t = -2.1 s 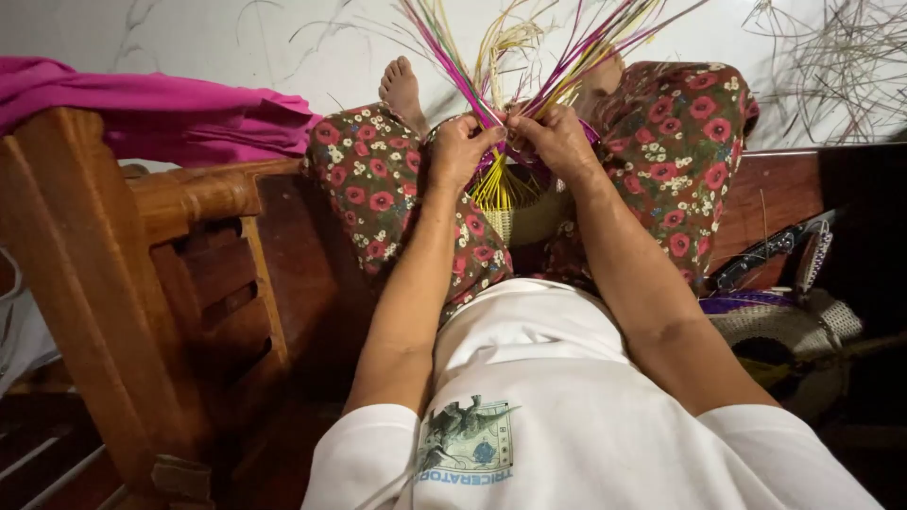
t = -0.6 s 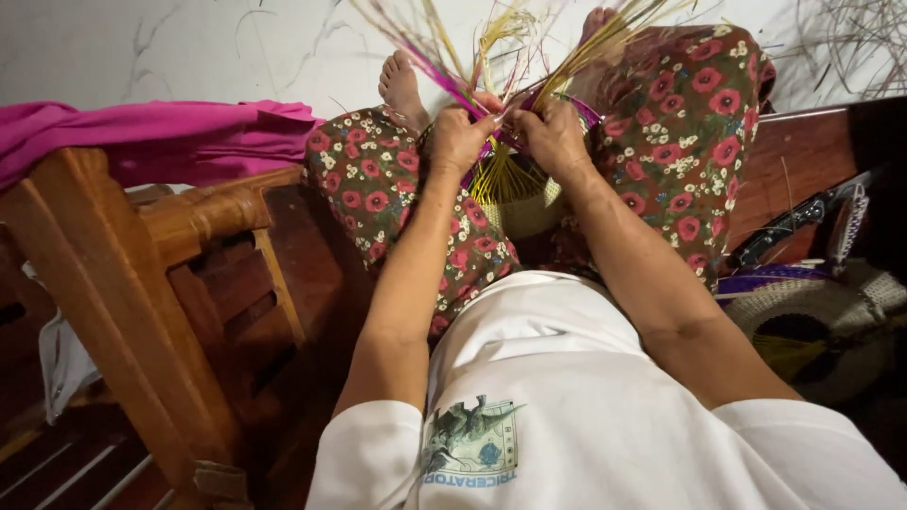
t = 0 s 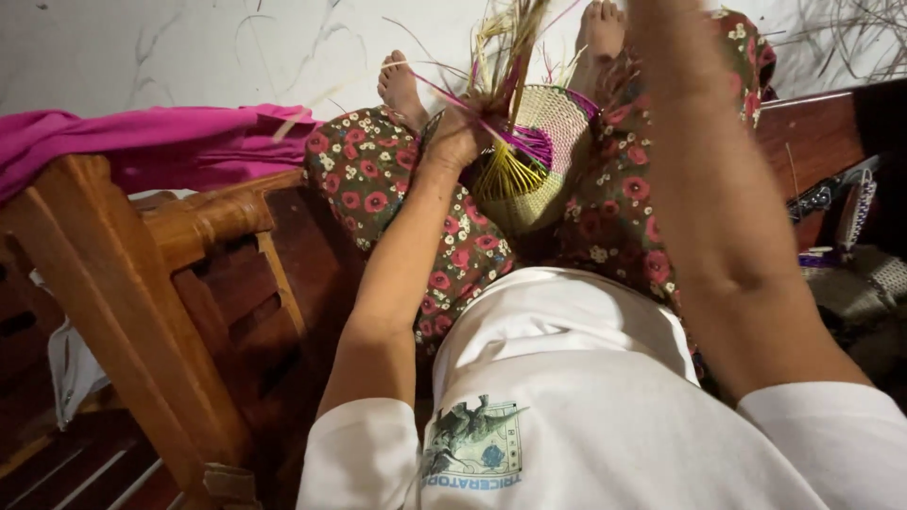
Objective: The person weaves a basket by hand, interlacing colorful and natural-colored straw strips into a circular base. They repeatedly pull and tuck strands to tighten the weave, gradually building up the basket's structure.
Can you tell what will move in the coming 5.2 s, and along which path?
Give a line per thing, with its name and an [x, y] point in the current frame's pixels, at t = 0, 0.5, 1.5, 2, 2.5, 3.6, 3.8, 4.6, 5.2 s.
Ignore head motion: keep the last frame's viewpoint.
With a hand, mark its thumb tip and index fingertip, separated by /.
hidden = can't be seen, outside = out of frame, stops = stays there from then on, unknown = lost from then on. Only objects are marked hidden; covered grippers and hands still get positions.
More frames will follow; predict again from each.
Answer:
woven straw basket with colorful strands: [524, 156] [518, 162] [515, 170] [514, 169] [517, 166] [508, 166] stops
left hand: [478, 95]/[478, 94] [480, 97]/[492, 88] [470, 118]/[463, 112] [462, 114]/[462, 98] [499, 115]/[495, 116] [492, 107]/[491, 105] [492, 112]/[488, 115] [487, 107]/[483, 130] [495, 100]/[477, 126]
right hand: [532, 31]/[542, 46] [518, 111]/[512, 113] [518, 76]/[521, 94] [474, 94]/[473, 105] [501, 147]/[524, 136] [492, 120]/[499, 124] [499, 109]/[505, 122] [489, 114]/[495, 115] [491, 115]/[493, 119]

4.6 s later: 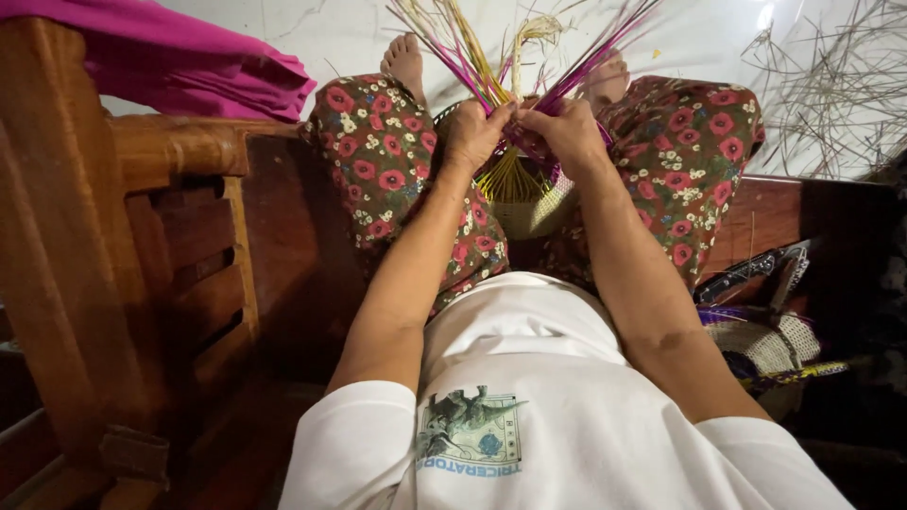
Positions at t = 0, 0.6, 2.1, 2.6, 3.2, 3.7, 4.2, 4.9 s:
left hand: [512, 108]/[498, 130] [520, 103]/[497, 124] [505, 130]/[502, 128] [488, 118]/[487, 113] [452, 86]/[443, 69] [499, 132]/[496, 124] [504, 133]/[500, 121] [500, 125]/[490, 135]
right hand: [518, 114]/[523, 117] [518, 116]/[519, 121] [513, 127]/[514, 137] [510, 125]/[506, 128] [513, 126]/[512, 133] [512, 127]/[513, 127] [507, 129]/[511, 135] [503, 117]/[508, 116]

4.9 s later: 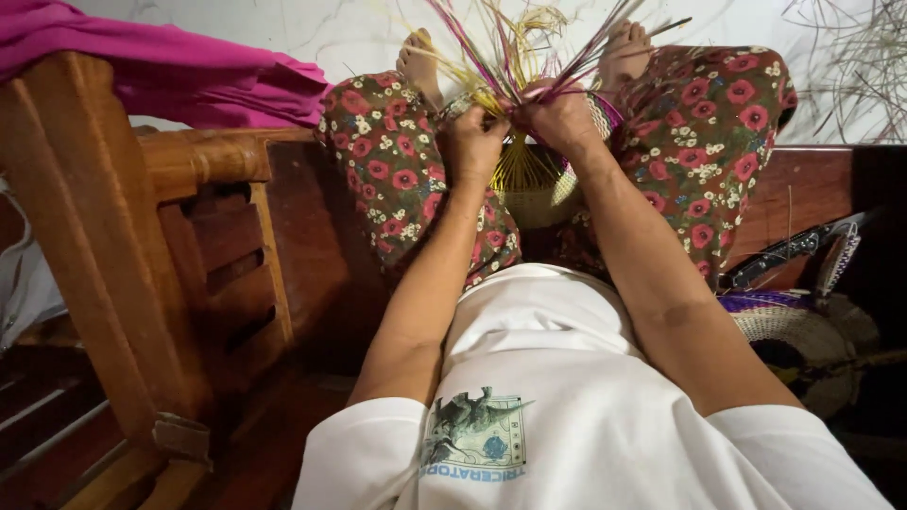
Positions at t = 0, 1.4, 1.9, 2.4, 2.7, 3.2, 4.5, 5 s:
woven straw basket with colorful strands: [530, 156] [529, 159] [532, 161] [535, 160] [538, 158] stops
left hand: [509, 114]/[500, 125] [498, 115]/[501, 124] [520, 117]/[520, 114] [532, 122]/[517, 119] [522, 99]/[499, 118] [525, 92]/[488, 121] [528, 107]/[528, 105] [530, 102]/[533, 101]
right hand: [514, 106]/[518, 104] [521, 109]/[526, 105] [532, 96]/[536, 97] [534, 90]/[533, 102] [545, 82]/[540, 111] [547, 81]/[544, 111] unknown

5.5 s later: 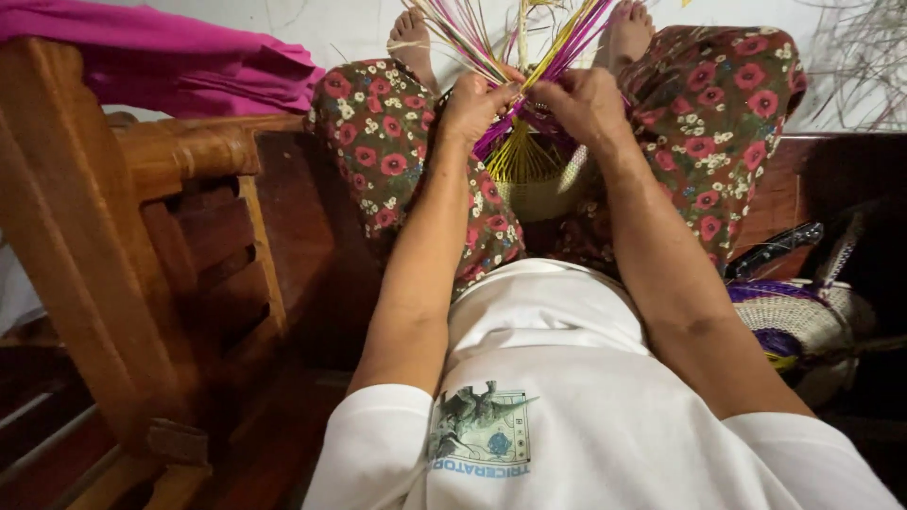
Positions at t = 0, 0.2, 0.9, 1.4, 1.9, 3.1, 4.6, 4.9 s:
left hand: [519, 86]/[512, 88] [519, 87]/[493, 102] [518, 87]/[507, 97] [519, 87]/[486, 100] [517, 80]/[489, 99] [518, 94]/[485, 110] [520, 113]/[510, 98] [524, 100]/[507, 95]
right hand: [538, 79]/[552, 107] [528, 91]/[528, 93] [531, 86]/[529, 95] [527, 84]/[529, 92] [523, 83]/[523, 81] [528, 77]/[525, 81] [530, 79]/[528, 83] [535, 68]/[532, 75]

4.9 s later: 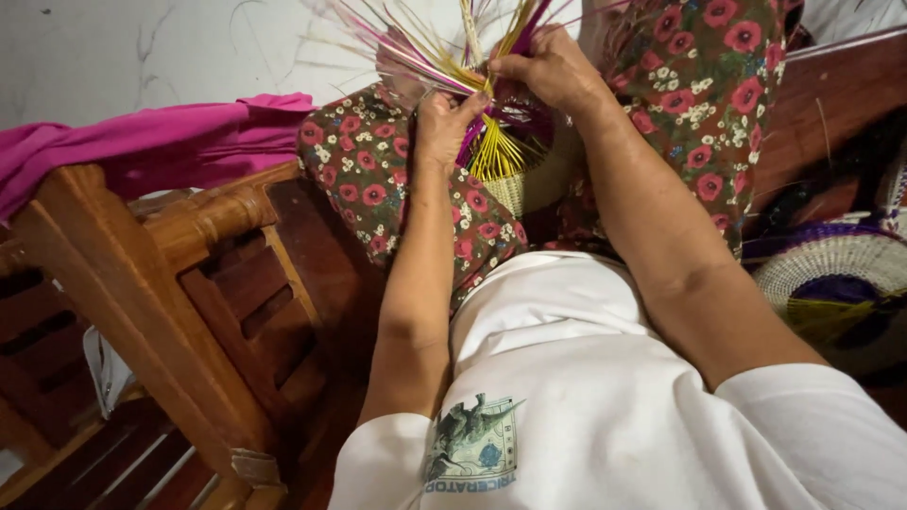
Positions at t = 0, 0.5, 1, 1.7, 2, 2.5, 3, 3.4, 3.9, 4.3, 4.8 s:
woven straw basket with colorful strands: [510, 139] [520, 131] [531, 126] [523, 131] [520, 130] stops
left hand: [489, 94]/[473, 93] [487, 81]/[485, 92] [490, 87]/[484, 84] [491, 88]/[488, 83] [490, 85]/[488, 79] [490, 82]/[487, 78] [485, 83]/[480, 86] [483, 80]/[460, 96] [482, 83]/[458, 108] [478, 82]/[452, 107] [480, 85]/[466, 103]
right hand: [490, 60]/[490, 68] [520, 49]/[520, 49] [552, 188]/[558, 150] [534, 134]/[540, 131] [534, 123]/[536, 125] [528, 115]/[530, 123] [519, 123]/[524, 123] [518, 133]/[510, 123] [517, 117]/[518, 107] [506, 116]/[519, 116] [508, 105]/[525, 114]

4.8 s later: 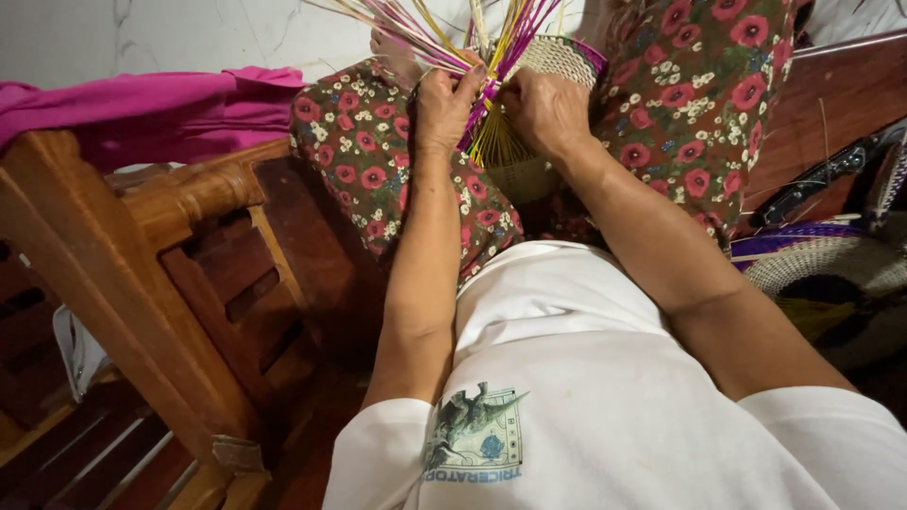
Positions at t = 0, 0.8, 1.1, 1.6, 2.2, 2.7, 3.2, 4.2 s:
left hand: [481, 69]/[466, 87] [478, 64]/[463, 82] [476, 68]/[476, 64] [479, 67]/[450, 98] [482, 75]/[479, 90] [492, 72]/[493, 64] [496, 74]/[497, 57] [489, 68]/[478, 68]
right hand: [508, 91]/[525, 102] [541, 105]/[535, 101] [528, 108]/[525, 105] [486, 64]/[500, 76] [487, 55]/[497, 69] [504, 65]/[502, 79] [504, 61]/[502, 69] [510, 67]/[503, 72]

